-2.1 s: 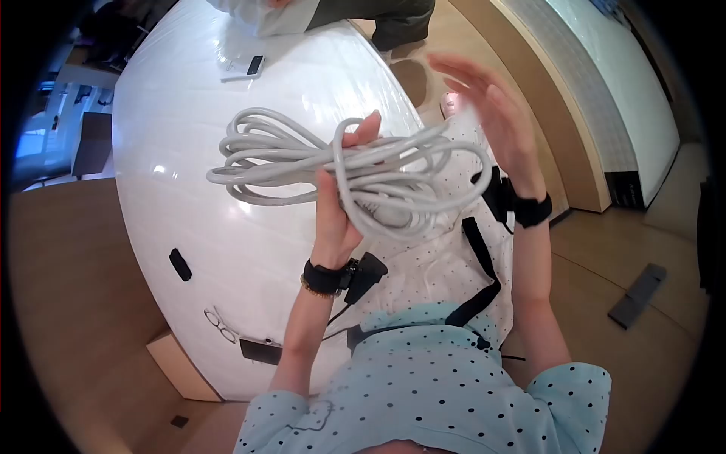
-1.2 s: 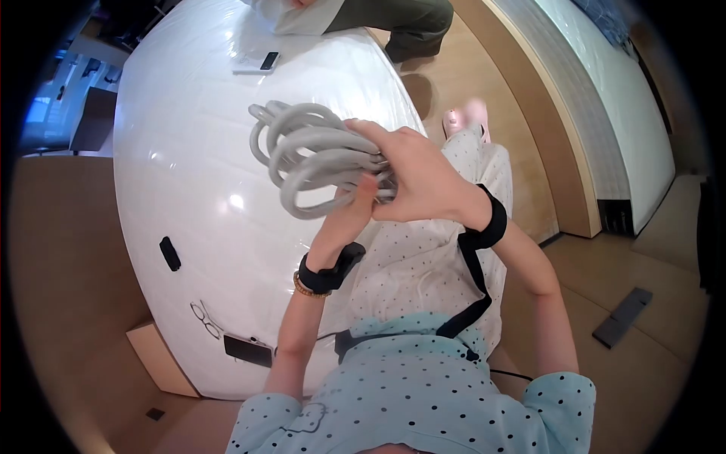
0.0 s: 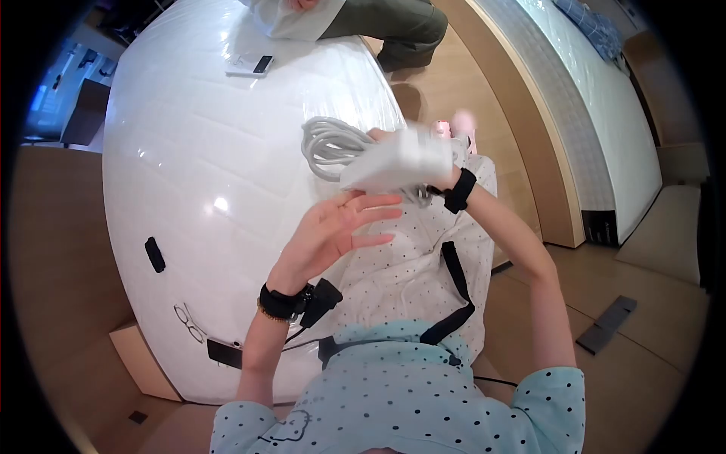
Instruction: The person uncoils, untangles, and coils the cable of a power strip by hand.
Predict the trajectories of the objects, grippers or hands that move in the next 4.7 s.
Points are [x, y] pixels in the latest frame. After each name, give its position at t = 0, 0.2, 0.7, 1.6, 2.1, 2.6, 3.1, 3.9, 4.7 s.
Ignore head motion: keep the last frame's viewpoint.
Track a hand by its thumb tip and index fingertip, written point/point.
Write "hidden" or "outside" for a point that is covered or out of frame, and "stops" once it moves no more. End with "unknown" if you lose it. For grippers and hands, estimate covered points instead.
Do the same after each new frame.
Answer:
white power strip with long grey cable: [369, 161] [363, 166] [340, 182] [324, 186] [314, 173] [313, 173] [310, 174] [307, 191] [306, 185]
left hand: [362, 212]/[381, 182] [363, 200]/[346, 169] [308, 187]/[326, 177] [278, 167]/[296, 161] [289, 173]/[274, 178] [307, 180]/[276, 179] [313, 190]/[305, 211] [295, 205]/[294, 203] [325, 213]/[323, 209]
right hand: [377, 179]/[369, 147] [384, 207]/[384, 183] [348, 223]/[340, 189] [393, 149]/[383, 152] [389, 164]/[373, 171] [368, 189]/[392, 159] [359, 182]/[362, 152] [326, 232]/[322, 213] [331, 204]/[333, 203]

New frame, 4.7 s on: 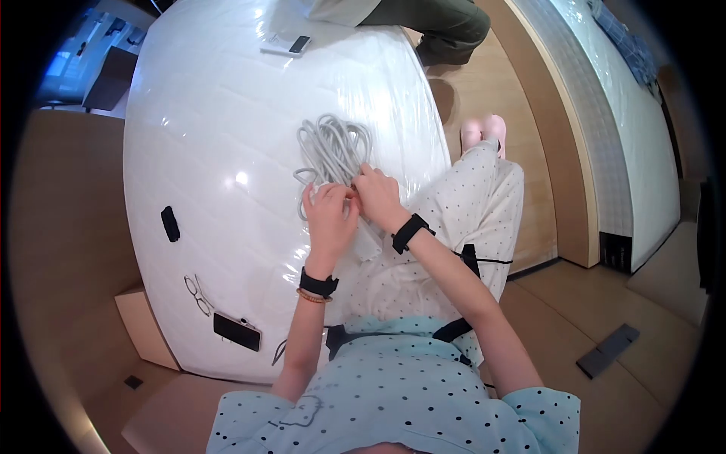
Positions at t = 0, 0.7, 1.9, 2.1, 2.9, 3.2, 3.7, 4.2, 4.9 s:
white power strip with long grey cable: [335, 170] [349, 172] [363, 162] [351, 169] [339, 176] [350, 175] [365, 174] [358, 173] [371, 165]
left hand: [352, 201]/[350, 197] [351, 182]/[347, 182] [370, 186]/[347, 152] [405, 191]/[399, 149] [348, 198]/[364, 213] [388, 200]/[385, 196] [398, 206]/[409, 229] [392, 210]/[400, 230] [374, 186]/[359, 166]
right hand: [358, 192]/[360, 192] [387, 171]/[389, 171] [422, 179]/[421, 166] [395, 223]/[392, 212] [379, 192]/[373, 186] [401, 201]/[398, 190] [436, 186]/[436, 159] [406, 218]/[392, 202] [400, 220]/[406, 211]

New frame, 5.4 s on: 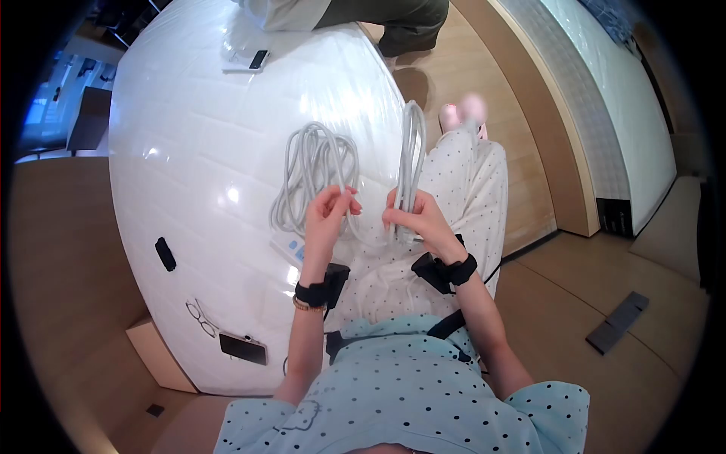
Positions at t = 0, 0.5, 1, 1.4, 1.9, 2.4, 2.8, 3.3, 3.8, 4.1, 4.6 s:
white power strip with long grey cable: [337, 176] [334, 178] [339, 184] [342, 182] [356, 171] [358, 179] [360, 179] [358, 186] [370, 176] [374, 179] [365, 184]
left hand: [347, 195]/[357, 194] [366, 209]/[363, 195] [314, 218]/[310, 211] [325, 203]/[320, 193] [354, 210]/[335, 186] [358, 224]/[359, 214] [282, 211]/[275, 200] [369, 174]/[363, 166] [355, 180]/[366, 152] [362, 182]/[357, 153] [351, 178]/[337, 142]
right hand: [388, 214]/[388, 211] [377, 217]/[365, 210] [380, 230]/[382, 219] [385, 225]/[385, 216] [381, 233]/[380, 221] [392, 209]/[395, 200] [431, 196]/[433, 187] [417, 261]/[413, 243] [390, 224]/[385, 206] [386, 226]/[386, 213] [368, 261]/[370, 234]

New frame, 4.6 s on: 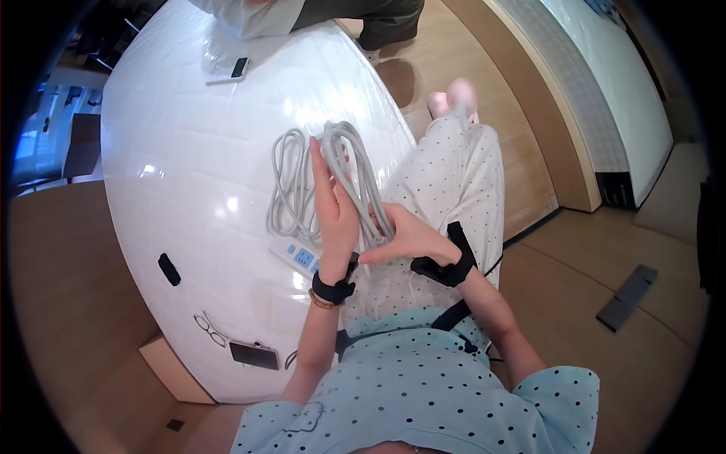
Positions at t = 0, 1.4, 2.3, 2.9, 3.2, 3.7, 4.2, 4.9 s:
white power strip with long grey cable: [352, 182] [373, 179] [478, 168] [457, 170] [405, 180] [349, 189] [358, 191] [393, 187]
left hand: [337, 177]/[320, 142] [309, 193]/[294, 180] [281, 216]/[283, 204] [308, 205]/[306, 199] [315, 193]/[311, 192] [340, 196]/[356, 188] [320, 201]/[329, 180] [349, 219]/[332, 218]
right hand: [363, 259]/[363, 231] [379, 227]/[374, 212] [485, 165]/[482, 151] [444, 180]/[442, 167] [403, 214]/[404, 197] [370, 247]/[358, 216] [373, 244]/[364, 205] [387, 229]/[386, 195]

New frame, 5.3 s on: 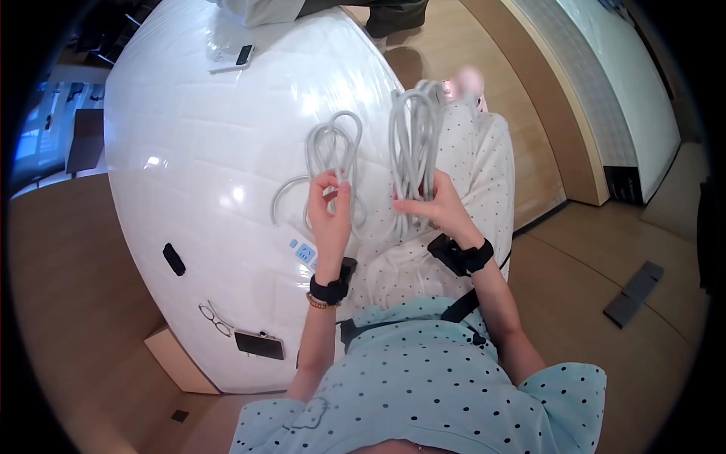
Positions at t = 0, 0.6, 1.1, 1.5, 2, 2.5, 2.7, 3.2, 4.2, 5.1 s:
white power strip with long grey cable: [405, 170] [407, 173] [397, 169] [400, 173] [400, 169] [410, 174] [412, 174] [412, 177] [421, 175] [432, 176]
left hand: [343, 185]/[340, 183] [361, 193]/[355, 184] [378, 183]/[390, 160] [322, 185]/[304, 180] [359, 193]/[356, 174] [390, 201]/[397, 173] [345, 192]/[339, 180] [371, 203]/[366, 206] [350, 182]/[359, 179] [359, 181]/[376, 183]
right hand: [397, 207]/[397, 179] [400, 214]/[392, 187] [386, 206]/[385, 179] [391, 213]/[388, 184] [394, 201]/[393, 182] [403, 185]/[401, 175] [403, 190]/[400, 179] [405, 197]/[398, 183] [408, 201]/[401, 181] [421, 195]/[415, 178]

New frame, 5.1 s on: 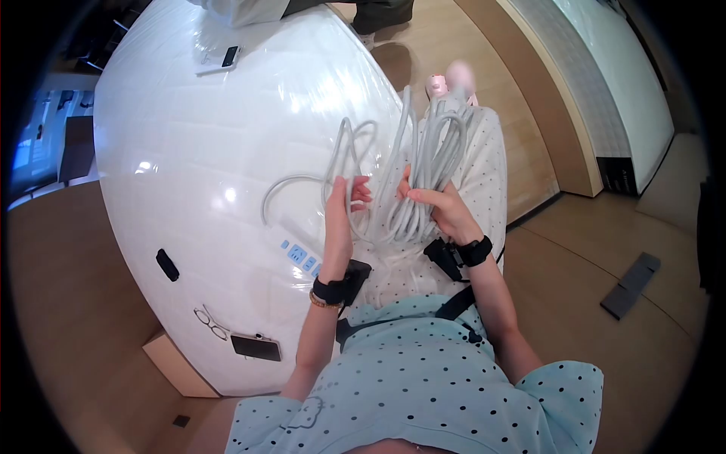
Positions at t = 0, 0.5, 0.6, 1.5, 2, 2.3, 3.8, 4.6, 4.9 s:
white power strip with long grey cable: [422, 173] [414, 161] [415, 162] [421, 167] [416, 172] [423, 172] [452, 164] [420, 181] [433, 192]
left hand: [347, 180]/[365, 182] [427, 224]/[395, 171] [427, 222]/[386, 172] [317, 193]/[318, 190] [347, 202]/[331, 182] [296, 203]/[269, 201] [334, 167]/[315, 158] [396, 194]/[395, 173] [391, 179]/[382, 160]
right hand: [411, 193]/[405, 175] [400, 180]/[385, 168] [396, 182]/[385, 170] [411, 176]/[405, 168] [400, 193]/[405, 177] [412, 190]/[410, 173] [433, 203]/[436, 162] [401, 207]/[396, 180] [416, 233]/[406, 210]

